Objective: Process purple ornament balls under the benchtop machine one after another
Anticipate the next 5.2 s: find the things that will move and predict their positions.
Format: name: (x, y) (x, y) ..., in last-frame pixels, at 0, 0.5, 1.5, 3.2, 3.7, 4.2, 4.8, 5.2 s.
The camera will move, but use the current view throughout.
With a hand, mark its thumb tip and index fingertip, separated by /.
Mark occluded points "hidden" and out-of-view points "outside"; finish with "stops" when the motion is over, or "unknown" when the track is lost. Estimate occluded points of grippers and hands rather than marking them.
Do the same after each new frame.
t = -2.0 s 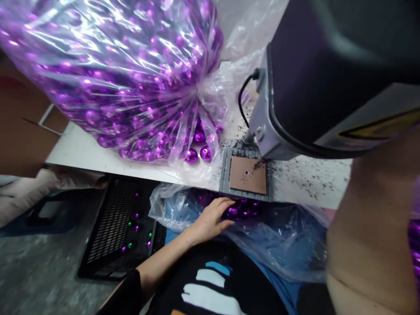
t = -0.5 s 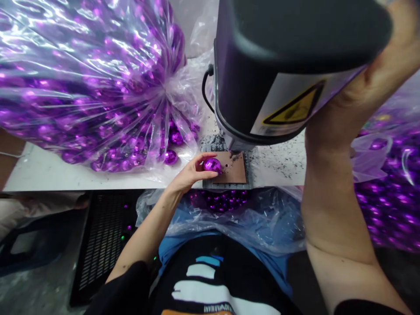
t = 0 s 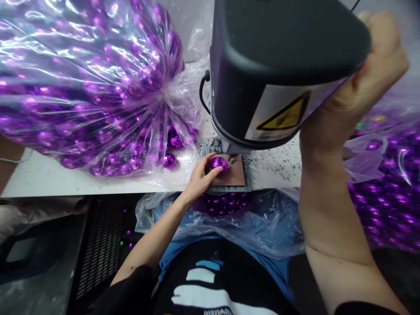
shiny purple ornament ball: (219, 164) (221, 164) (229, 166) (229, 166) (228, 180) hidden hidden hidden
shiny purple ornament ball: (169, 161) (169, 161) (169, 161) (169, 161) (169, 161) (171, 161) (174, 149) (158, 155)
drill press lever with red handle: hidden hidden hidden (268, 165) hidden hidden (356, 65) (361, 63)
left hand: (213, 168)/(210, 156) (219, 173)/(214, 158) (224, 173)/(220, 163) (226, 174)/(222, 162) (228, 189)/(225, 173) (171, 168)/(172, 159) (161, 154)/(163, 147) (149, 157)/(149, 153)

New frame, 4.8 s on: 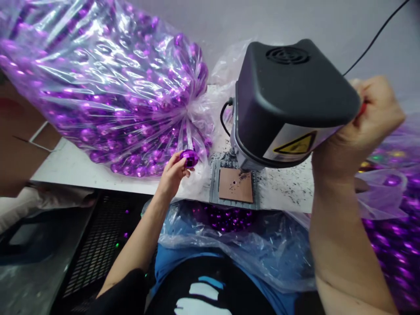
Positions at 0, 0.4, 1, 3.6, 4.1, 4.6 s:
shiny purple ornament ball: (189, 158) (173, 161) (219, 177) (235, 184) (237, 182) (239, 181)
drill press lever with red handle: (362, 109) (365, 108) (364, 108) hidden (304, 199) hidden
left hand: (178, 160)/(180, 155) (167, 162)/(166, 159) (214, 176)/(217, 171) (237, 190)/(236, 181) (235, 187)/(234, 178) (236, 187)/(232, 175)
right hand: (355, 80)/(332, 115) (351, 79)/(333, 116) (364, 80)/(336, 112) unknown

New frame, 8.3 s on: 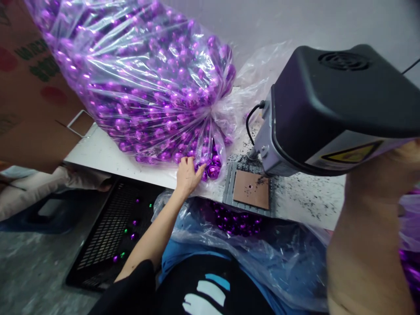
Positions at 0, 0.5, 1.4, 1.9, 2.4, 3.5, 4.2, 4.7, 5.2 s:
shiny purple ornament ball: hidden (194, 165) (192, 153) (234, 193) (237, 189) (253, 185) stops
drill press lever with red handle: hidden hidden hidden outside outside outside (406, 156) (383, 178) (352, 206)
left hand: (195, 166)/(186, 159) (178, 166)/(176, 159) (189, 158)/(184, 144) (221, 179)/(236, 193) (236, 195)/(232, 181) (249, 191)/(248, 178) (251, 191)/(248, 178) (252, 192)/(250, 183) (251, 192)/(250, 182)
right hand: (419, 93)/(370, 121) (419, 95)/(367, 119) outside/(375, 123) outside/(385, 124) outside/(385, 124) outside/(381, 121) outside/(383, 125) (394, 167)/(351, 170) (340, 198)/(328, 201)

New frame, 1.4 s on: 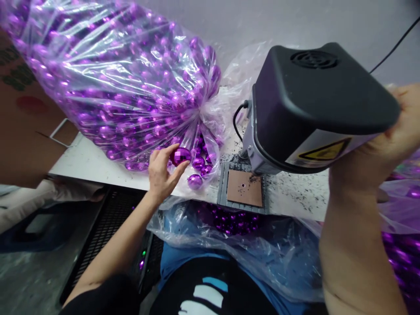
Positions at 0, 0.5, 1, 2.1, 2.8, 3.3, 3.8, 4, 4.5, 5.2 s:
shiny purple ornament ball: (181, 157) (226, 194) (229, 189) (245, 183) (247, 184) (246, 185) (247, 184) (247, 185) (247, 184) (245, 199)
drill press lever with red handle: hidden (397, 115) (398, 113) (403, 113) (375, 148) (357, 171) (333, 199) (328, 199) (315, 198) hidden
left hand: (178, 162)/(173, 148) (212, 181)/(228, 193) (228, 195)/(224, 182) (241, 190)/(239, 176) (244, 189)/(240, 177) (245, 190)/(242, 181) (244, 191)/(242, 181) (244, 191)/(242, 181) (244, 191)/(241, 179) (246, 210)/(242, 190)
right hand: (384, 85)/(348, 117) (401, 80)/(355, 118) (403, 81)/(356, 118) (412, 82)/(352, 115) (386, 93)/(354, 119) (364, 160)/(330, 164) (321, 193)/(312, 195) (319, 194)/(310, 192) (306, 195)/(296, 190) (393, 88)/(364, 125)

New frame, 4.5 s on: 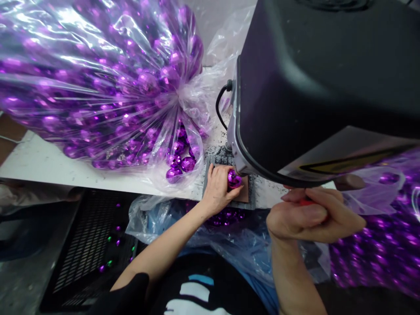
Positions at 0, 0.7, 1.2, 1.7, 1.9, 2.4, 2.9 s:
shiny purple ornament ball: (234, 179) (232, 196) hidden hidden hidden hidden hidden
shiny purple ornament ball: (188, 164) (188, 164) (183, 158) (180, 157) (205, 182) (213, 179) (231, 179)
drill press lever with red handle: (307, 204) hidden hidden hidden hidden outside outside
left hand: (231, 186)/(228, 174) (233, 208)/(228, 187) (184, 167)/(185, 162) (182, 169)/(176, 149) (187, 175)/(203, 171) (214, 186)/(205, 169) (230, 188)/(225, 172)
right hand: (297, 201)/(285, 191) outside/(377, 115) (409, 55)/(375, 115) outside/(370, 108) (418, 50)/(374, 104) outside/(362, 102) unknown

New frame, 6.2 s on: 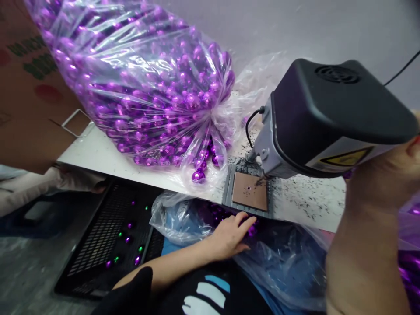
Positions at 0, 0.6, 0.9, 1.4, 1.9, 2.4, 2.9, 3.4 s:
shiny purple ornament ball: (198, 177) (203, 177) (194, 163) (231, 187) (232, 187) (231, 186) (241, 185) (253, 185)
left hand: (240, 249)/(247, 222) (198, 183)/(196, 173) (196, 172)/(189, 157) (219, 182)/(226, 177) (219, 181)/(225, 177) (218, 177)/(228, 182) (240, 193)/(235, 178) (249, 195)/(246, 179)
right hand: (410, 110)/(373, 142) (402, 99)/(373, 135) (400, 98)/(373, 134) (382, 105)/(368, 134) (393, 102)/(373, 132) (390, 102)/(373, 135) (388, 103)/(374, 137) (387, 104)/(370, 135)

